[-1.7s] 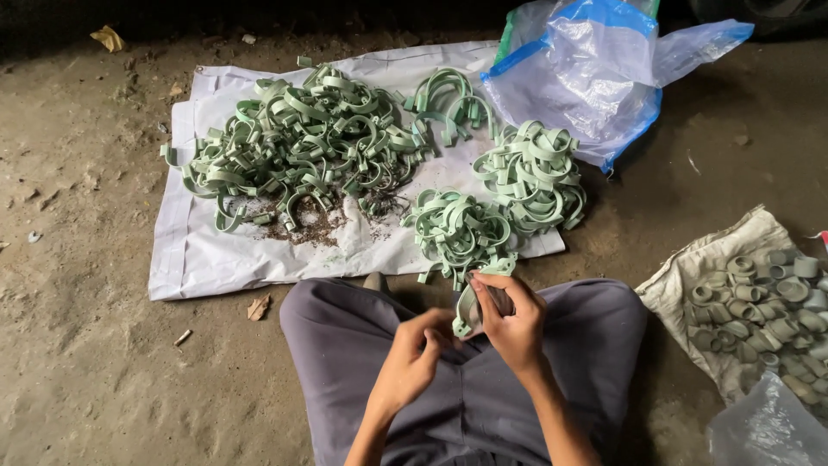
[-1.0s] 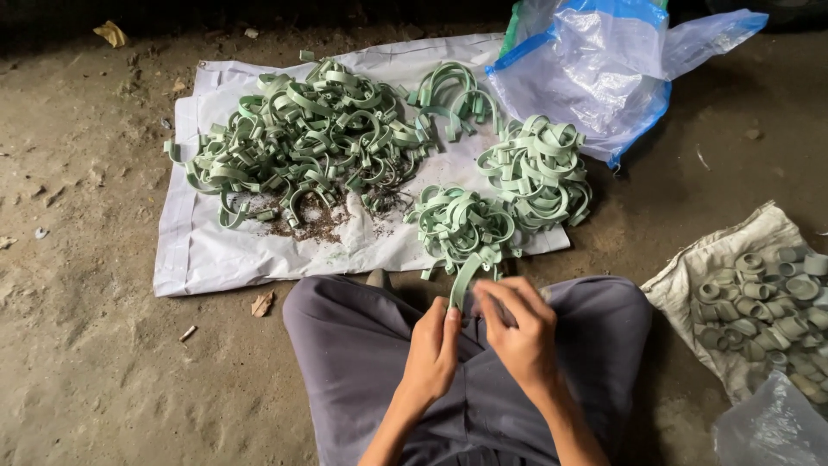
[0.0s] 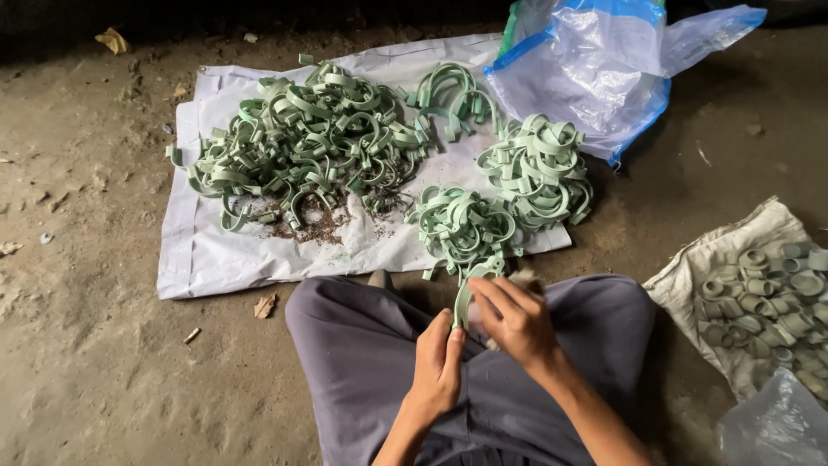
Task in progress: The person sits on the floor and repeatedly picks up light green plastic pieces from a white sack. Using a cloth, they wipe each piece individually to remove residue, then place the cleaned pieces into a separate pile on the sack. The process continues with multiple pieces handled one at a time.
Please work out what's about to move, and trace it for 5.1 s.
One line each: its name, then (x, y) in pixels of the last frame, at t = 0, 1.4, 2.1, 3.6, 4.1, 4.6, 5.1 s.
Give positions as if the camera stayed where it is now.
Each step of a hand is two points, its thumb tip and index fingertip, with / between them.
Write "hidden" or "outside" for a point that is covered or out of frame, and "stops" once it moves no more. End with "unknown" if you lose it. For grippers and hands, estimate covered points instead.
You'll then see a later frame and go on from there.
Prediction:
light green curved plastic clamp: (463, 295) (481, 303) (481, 330) (472, 320) (460, 306) (477, 311) (468, 286)
pinkish-grey wiping cloth: (494, 311) (536, 285) (520, 287) (504, 299) (530, 304) (500, 344) (497, 328)
left hand: (458, 327)/(457, 344) (470, 326)/(478, 327) (452, 331)/(451, 347) (456, 336)/(467, 351) (454, 328)/(464, 340) (470, 337)/(462, 305) (457, 301)/(462, 299)
right hand: (479, 286)/(473, 281) (479, 301)/(474, 295) (524, 269)/(523, 263) (509, 269)/(504, 265) (516, 284)/(515, 284) (483, 315)/(485, 315) (489, 303)/(498, 303)

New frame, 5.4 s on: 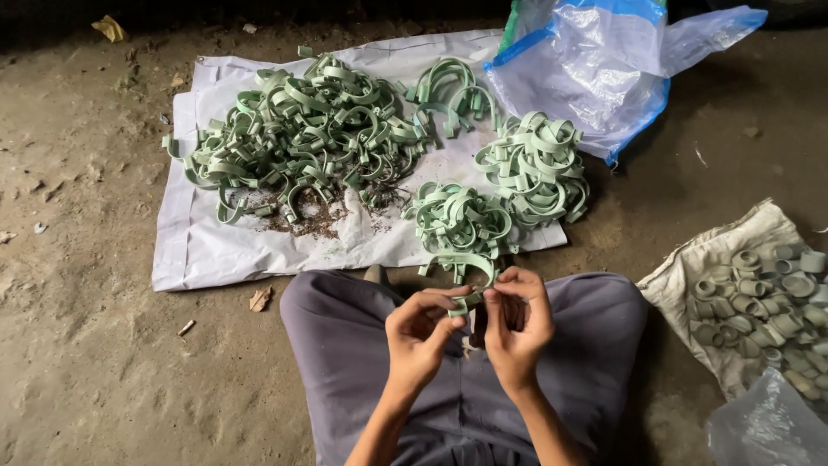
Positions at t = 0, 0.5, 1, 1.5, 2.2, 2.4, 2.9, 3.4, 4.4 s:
light green curved plastic clamp: (484, 269) (456, 297) (455, 296) (469, 306) (470, 318) (468, 308) (459, 331) (484, 335) (478, 345)
pinkish-grey wiping cloth: (489, 321) (471, 335) (463, 335) (490, 339) (488, 346) (496, 344) (510, 327) (525, 320) (508, 332)
left hand: (462, 314)/(457, 308) (453, 329)/(453, 308) (442, 322)/(453, 316) (437, 338)/(463, 331) (452, 337)/(461, 333) (450, 333)/(459, 337) (452, 359)/(463, 362) (465, 346)/(474, 332) (457, 373)/(463, 331)
right hand: (492, 293)/(497, 292) (456, 310)/(462, 311) (454, 314)/(451, 310) (474, 302)/(479, 304) (476, 303)/(477, 304) (472, 322)/(477, 326) (490, 308)/(499, 311) (503, 308)/(513, 311) (480, 309)/(489, 313)

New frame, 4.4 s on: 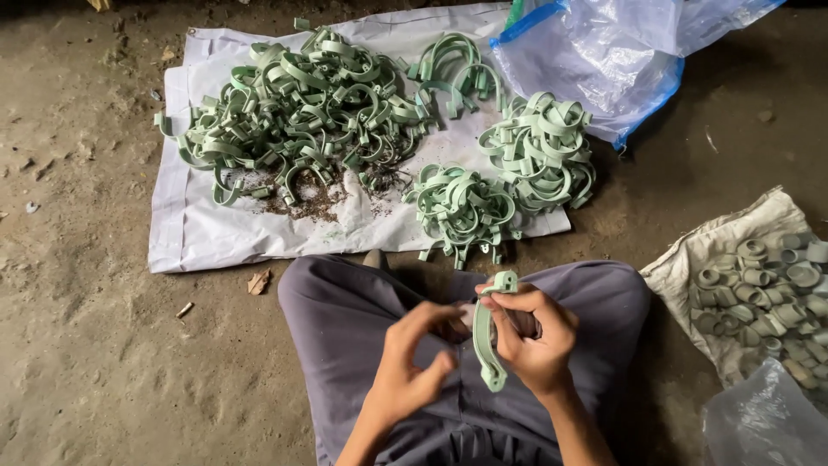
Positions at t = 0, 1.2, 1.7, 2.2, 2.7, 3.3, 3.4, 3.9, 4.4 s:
light green curved plastic clamp: (483, 337) (480, 309) (458, 292) (518, 332) (499, 340) (477, 287) (482, 289) (484, 288) (490, 295)
pinkish-grey wiping cloth: (515, 324) (535, 283) (572, 291) (525, 324) (524, 296) (520, 313) stops
left hand: (463, 367)/(468, 322) (480, 341)/(469, 368) (469, 342)/(454, 341) (471, 349)/(479, 332) (465, 321)/(459, 291) (458, 324)/(469, 317) (460, 325)/(473, 322) (464, 331)/(475, 329) (459, 336)/(474, 349)
right hand: (486, 299)/(495, 303) (496, 286)/(501, 289) (601, 263)/(617, 262) (534, 308)/(521, 291) (540, 316)/(535, 307) (522, 325)/(528, 316) (511, 334)/(514, 324) (490, 327)/(497, 311) (498, 333)/(497, 320)

